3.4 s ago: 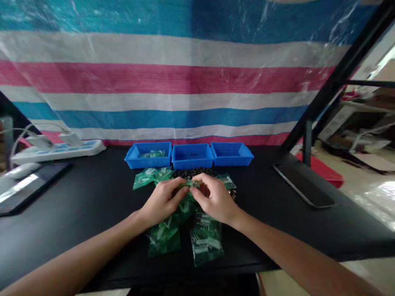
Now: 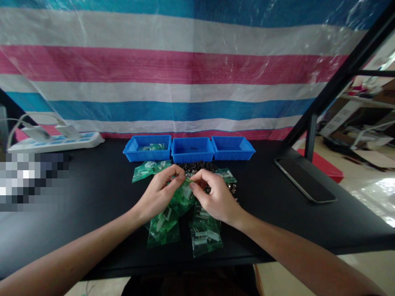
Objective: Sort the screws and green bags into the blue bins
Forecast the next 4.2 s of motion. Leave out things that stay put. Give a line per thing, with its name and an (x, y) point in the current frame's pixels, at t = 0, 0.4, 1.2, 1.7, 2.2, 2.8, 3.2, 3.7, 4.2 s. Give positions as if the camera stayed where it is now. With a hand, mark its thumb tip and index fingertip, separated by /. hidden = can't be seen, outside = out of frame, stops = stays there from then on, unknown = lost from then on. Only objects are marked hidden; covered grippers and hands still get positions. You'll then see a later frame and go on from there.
small green plastic bag: (185, 192) (186, 190) (187, 180) (188, 180) (188, 181) (189, 183) (190, 187) stops
left hand: (185, 174)/(184, 183) (185, 177)/(184, 184) (191, 180)/(187, 165) (189, 181)/(188, 168) (189, 181)/(190, 179) (187, 181)/(188, 180) (187, 185)/(189, 185) stops
right hand: (192, 185)/(189, 186) (192, 186)/(190, 188) (194, 178)/(196, 182) (196, 177)/(197, 182) (195, 180)/(196, 179) (194, 182)/(194, 181) (198, 189)/(195, 187) stops

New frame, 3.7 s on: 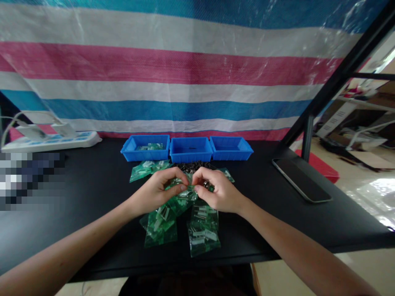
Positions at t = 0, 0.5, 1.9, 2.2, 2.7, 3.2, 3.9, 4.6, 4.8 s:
left hand: (186, 185)/(187, 186) (186, 185)/(187, 186) (187, 188)/(192, 189) (185, 184)/(189, 185) (185, 184)/(189, 187) (186, 184)/(190, 186) (183, 183)/(187, 184) (181, 184)/(188, 177) (180, 183)/(188, 176)
right hand: (197, 189)/(194, 189) (196, 189)/(195, 187) (194, 190)/(199, 190) (192, 187)/(196, 184) (189, 188)/(195, 186) (189, 187)/(197, 188) (193, 186)/(192, 186) (192, 188)/(192, 182) (190, 185)/(187, 175)

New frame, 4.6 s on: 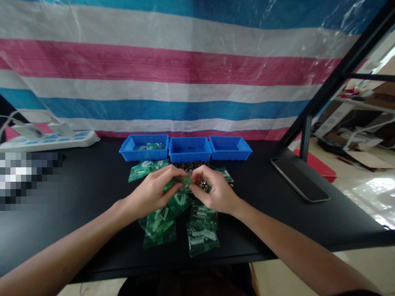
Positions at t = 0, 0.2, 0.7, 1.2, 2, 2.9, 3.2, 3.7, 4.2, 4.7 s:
right hand: (191, 187)/(191, 181) (189, 185)/(186, 175) (190, 187)/(190, 190) (190, 187)/(191, 191) (191, 186)/(190, 190) (192, 185)/(192, 192) (192, 184)/(190, 189) (191, 183)/(190, 187) (191, 183)/(192, 188) (189, 183)/(188, 183)

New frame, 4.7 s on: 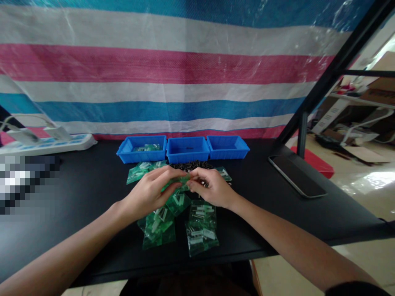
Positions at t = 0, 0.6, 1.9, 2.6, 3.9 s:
small green plastic bag: (183, 182) (184, 181) (181, 177) (186, 171) (180, 171)
left hand: (178, 182)/(186, 175) (179, 184)/(187, 176) (176, 173)/(183, 173) (179, 174)/(179, 169) (171, 172)/(172, 162)
right hand: (187, 183)/(186, 183) (182, 192)/(191, 189) (189, 174)/(198, 182) (193, 171)/(196, 176) (185, 178)/(184, 182)

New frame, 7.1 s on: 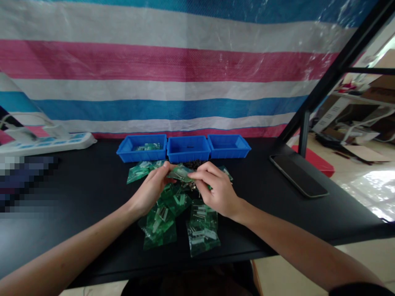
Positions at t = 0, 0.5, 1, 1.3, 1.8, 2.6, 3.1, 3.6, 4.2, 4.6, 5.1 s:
small green plastic bag: (181, 173) (170, 155) (149, 146) stops
small green plastic bag: hidden (163, 177) (163, 177) hidden hidden hidden hidden hidden (182, 169) (190, 186) (188, 191)
left hand: (172, 163)/(183, 170) (162, 156)/(162, 154) (139, 141)/(136, 133) (178, 176)/(182, 174) (181, 180)/(183, 174) (178, 179)/(183, 170) (180, 176)/(184, 168) (178, 176)/(182, 169) (173, 163)/(171, 159) (183, 175)/(181, 169) (187, 179)/(187, 177)
right hand: (196, 178)/(187, 179) (193, 182)/(185, 179) (196, 181)/(187, 181) (204, 180)/(190, 179) (201, 172)/(196, 167) (211, 176)/(208, 168) (208, 176)/(206, 169) (208, 176)/(205, 169) (207, 179)/(203, 166) (198, 176)/(197, 169) (193, 184)/(192, 185)

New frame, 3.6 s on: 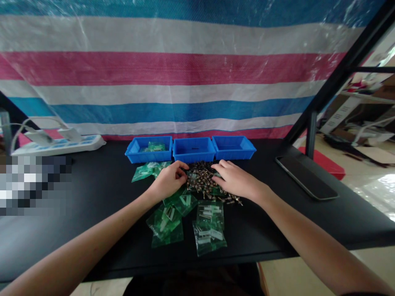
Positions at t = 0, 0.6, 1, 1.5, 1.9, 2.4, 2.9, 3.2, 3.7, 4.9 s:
small green plastic bag: hidden (189, 169) (198, 185) (196, 190) (196, 192) (194, 182) (196, 187) (196, 187) (196, 190) (198, 192)
left hand: (184, 177)/(188, 170) (179, 164)/(177, 160) (189, 175)/(187, 169) (193, 179)/(194, 177) (194, 179)/(190, 184) (187, 171)/(185, 176) (192, 176)/(190, 180) (193, 177)/(191, 181) (195, 181)/(194, 185) (194, 185)/(193, 188)
right hand: (213, 177)/(210, 170) (212, 180)/(208, 167) (205, 177)/(203, 169) (199, 184)/(199, 185) (200, 184)/(199, 188) (206, 171)/(205, 173) (206, 178)/(200, 172) (204, 179)/(202, 174) (204, 180)/(201, 178) (206, 179)/(205, 183)

